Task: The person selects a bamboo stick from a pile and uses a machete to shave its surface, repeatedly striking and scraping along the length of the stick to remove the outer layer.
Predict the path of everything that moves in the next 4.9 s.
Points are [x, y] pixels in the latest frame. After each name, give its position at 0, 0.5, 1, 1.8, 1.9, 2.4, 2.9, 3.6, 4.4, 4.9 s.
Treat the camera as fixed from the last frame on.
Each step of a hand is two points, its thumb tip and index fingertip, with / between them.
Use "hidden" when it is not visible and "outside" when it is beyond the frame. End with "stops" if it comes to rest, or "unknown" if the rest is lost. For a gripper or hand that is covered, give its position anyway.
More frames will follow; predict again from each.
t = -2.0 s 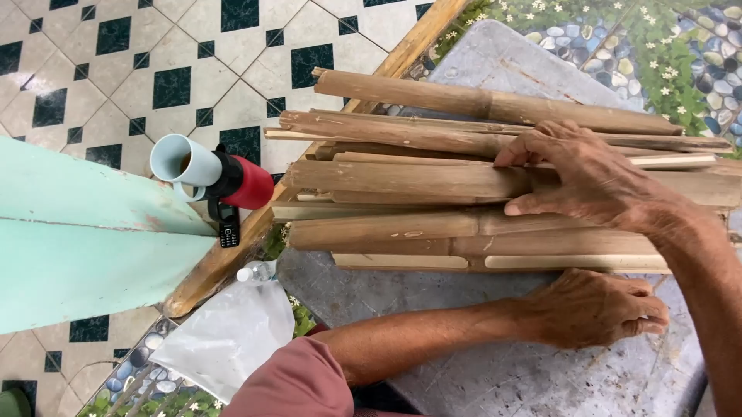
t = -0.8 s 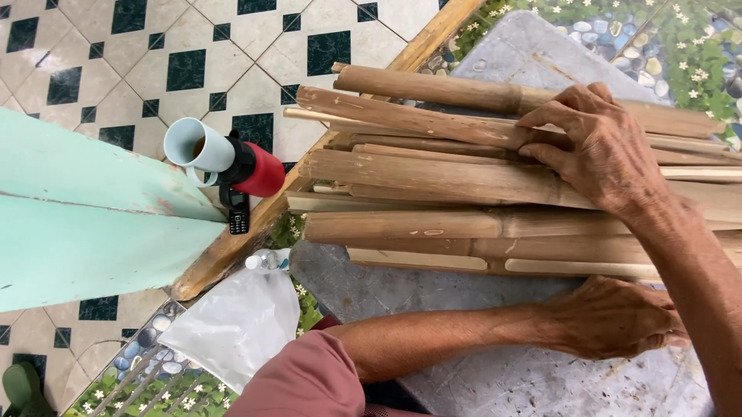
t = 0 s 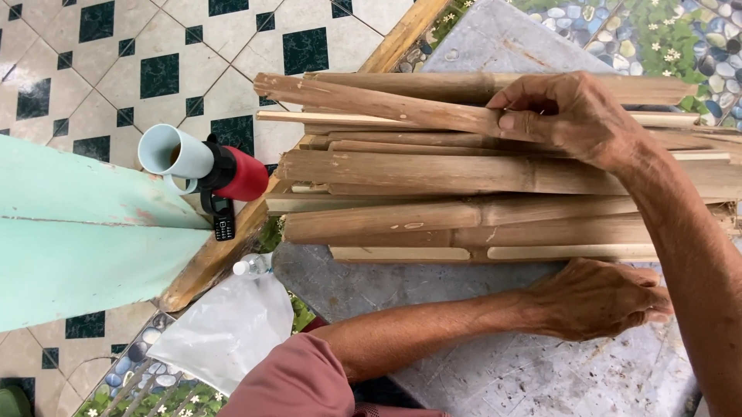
split bamboo stick: [504, 123] [510, 122] [515, 74] [500, 148] [498, 147] [478, 145] [496, 148] [507, 147] [483, 146] [650, 268]
left hand: [648, 312]/[679, 305] [659, 313]/[657, 312] [661, 314]/[671, 306] [656, 314]/[667, 313] [653, 313]/[670, 310] [653, 312]/[659, 311] [620, 308]/[611, 312] [628, 312]/[623, 315] [642, 309]/[637, 317] [605, 285]/[632, 290]
right hand: [504, 125]/[492, 113] [518, 88]/[493, 102] [508, 83]/[508, 61] [491, 139]/[484, 143] [489, 144]/[482, 139] [482, 160]/[475, 141] [481, 159]/[472, 132] [483, 149]/[474, 134] [481, 159]/[479, 135] unknown

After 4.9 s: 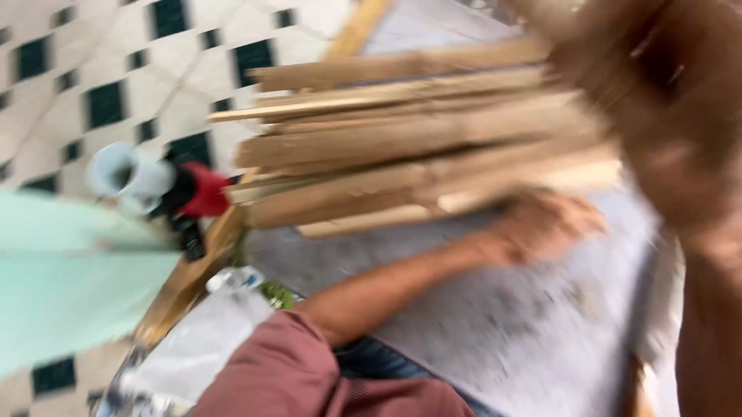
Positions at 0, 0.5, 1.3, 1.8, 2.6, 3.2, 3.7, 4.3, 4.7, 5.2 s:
split bamboo stick: [598, 185] outside [601, 333] [543, 308] [522, 372] [511, 353] [512, 351] [512, 362] [510, 364] [509, 387]
machete with wooden handle: [640, 342] [640, 342] [663, 369] [720, 403] outside [726, 363] [683, 343] [667, 357] [670, 348] [678, 335]
left hand: [578, 232]/[603, 233] [599, 282]/[635, 277] [453, 401]/[458, 394] [419, 372]/[423, 363] [414, 410]/[434, 389] [414, 380]/[420, 357] [418, 372]/[427, 336] [420, 381]/[435, 342] [421, 383]/[438, 343] outside/[440, 391]

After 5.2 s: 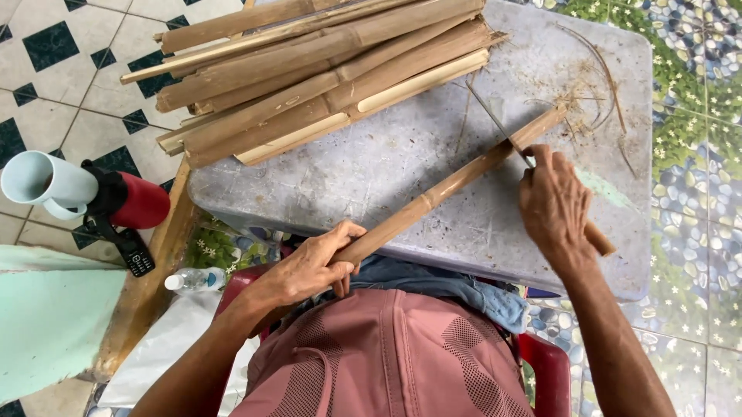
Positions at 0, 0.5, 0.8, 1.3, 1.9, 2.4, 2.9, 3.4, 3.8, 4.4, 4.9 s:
split bamboo stick: [415, 208] [416, 201] [412, 196] [430, 194] [431, 199] [429, 199] [428, 197] [431, 202] [432, 205] [425, 204] [424, 200]
machete with wooden handle: [532, 166] [532, 175] [580, 177] [586, 167] [508, 201] [529, 173] [538, 158] [563, 149] [580, 142] [507, 206] [514, 195]
left hand: [353, 266]/[369, 239] [354, 263]/[372, 216] [353, 250]/[364, 217] [360, 278]/[370, 233] [376, 271]/[385, 224] [379, 269]/[388, 221] [377, 269]/[386, 221] [380, 272]/[390, 225] [380, 272]/[388, 226] [373, 259]/[394, 228] [373, 249]/[391, 224]
right hand: [534, 177]/[534, 160] [533, 164]/[527, 163] [572, 176]/[567, 169] [582, 168]/[579, 148] [505, 205]/[500, 197] [526, 176]/[520, 172] [533, 145]/[535, 156] [574, 147]/[565, 141] [583, 139]/[587, 120] [501, 217]/[491, 196] [511, 198]/[507, 195]

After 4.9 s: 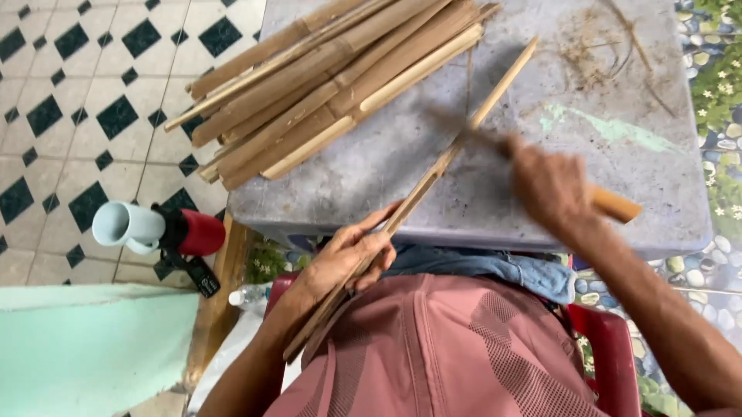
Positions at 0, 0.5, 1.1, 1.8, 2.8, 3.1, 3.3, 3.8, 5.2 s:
split bamboo stick: [429, 180] [421, 180] [448, 120] [434, 118] [440, 118] [444, 126] [452, 126] [449, 129] [457, 117]
machete with wooden handle: [527, 160] [485, 166] [489, 105] [462, 200] [425, 230] [489, 154] [472, 184] [455, 212] [533, 116]
left hand: [386, 234]/[404, 209] [375, 226]/[396, 212] [336, 285]/[336, 225] [334, 234]/[347, 215] [347, 229]/[356, 221] [360, 247]/[355, 213] [355, 244]/[361, 223] [363, 243]/[386, 233] [369, 244]/[402, 228]
right hand: [525, 163]/[520, 162] [443, 163]/[437, 154] [473, 113]/[463, 100] [446, 176]/[441, 185] [410, 216]/[410, 218] [477, 153]/[482, 153] [457, 182]/[448, 166] [457, 215]/[451, 204] [523, 120]/[523, 130]

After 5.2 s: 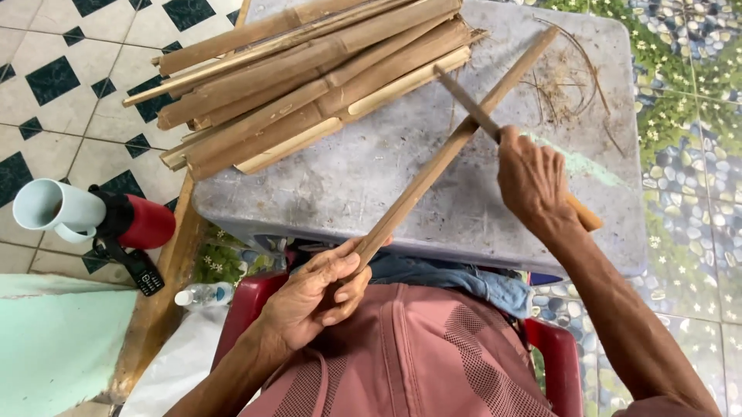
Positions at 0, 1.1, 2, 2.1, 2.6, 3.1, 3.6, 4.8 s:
split bamboo stick: [457, 141] [452, 143] [447, 139] [442, 145] [445, 145] [443, 141] [447, 139] [450, 146]
machete with wooden handle: [514, 147] [497, 153] [495, 151] [480, 163] [487, 159] [497, 150] [498, 138] [501, 156]
left hand: [359, 258]/[391, 243] [353, 253]/[384, 239] [355, 258]/[364, 234] stops
right hand: [505, 150]/[504, 159] [490, 151]/[492, 162] [490, 164]/[486, 164] [480, 172]/[478, 169] [482, 169]/[476, 162] [490, 164]/[489, 158] [488, 159]/[488, 146] [485, 147]/[490, 156]

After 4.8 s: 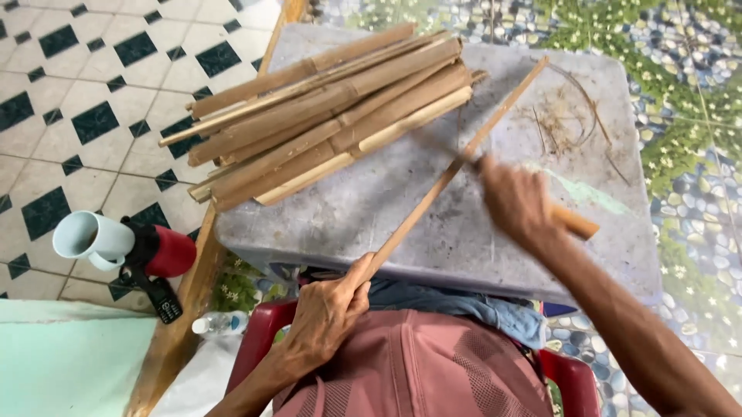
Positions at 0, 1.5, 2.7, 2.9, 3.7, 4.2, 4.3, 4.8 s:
split bamboo stick: [450, 173] [435, 209] [435, 191] [438, 182] [421, 183] [426, 189] [427, 192] [440, 202]
machete with wooden handle: [501, 181] [558, 144] [468, 241] [472, 231] [420, 263] [455, 237] [417, 256] [425, 309]
left hand: [357, 285]/[371, 251] [298, 333]/[306, 298] [309, 288]/[317, 275] [315, 278]/[321, 262] [317, 268]/[321, 263] [330, 279]/[336, 256] [334, 283]/[338, 258] [354, 297]/[359, 281]
right hand: [485, 173]/[491, 181] [555, 146]/[556, 164] [450, 219]/[443, 218] [455, 214]/[448, 204] [403, 247]/[401, 250] [431, 237]/[424, 212] [421, 274]/[400, 242] [414, 329]/[424, 294]

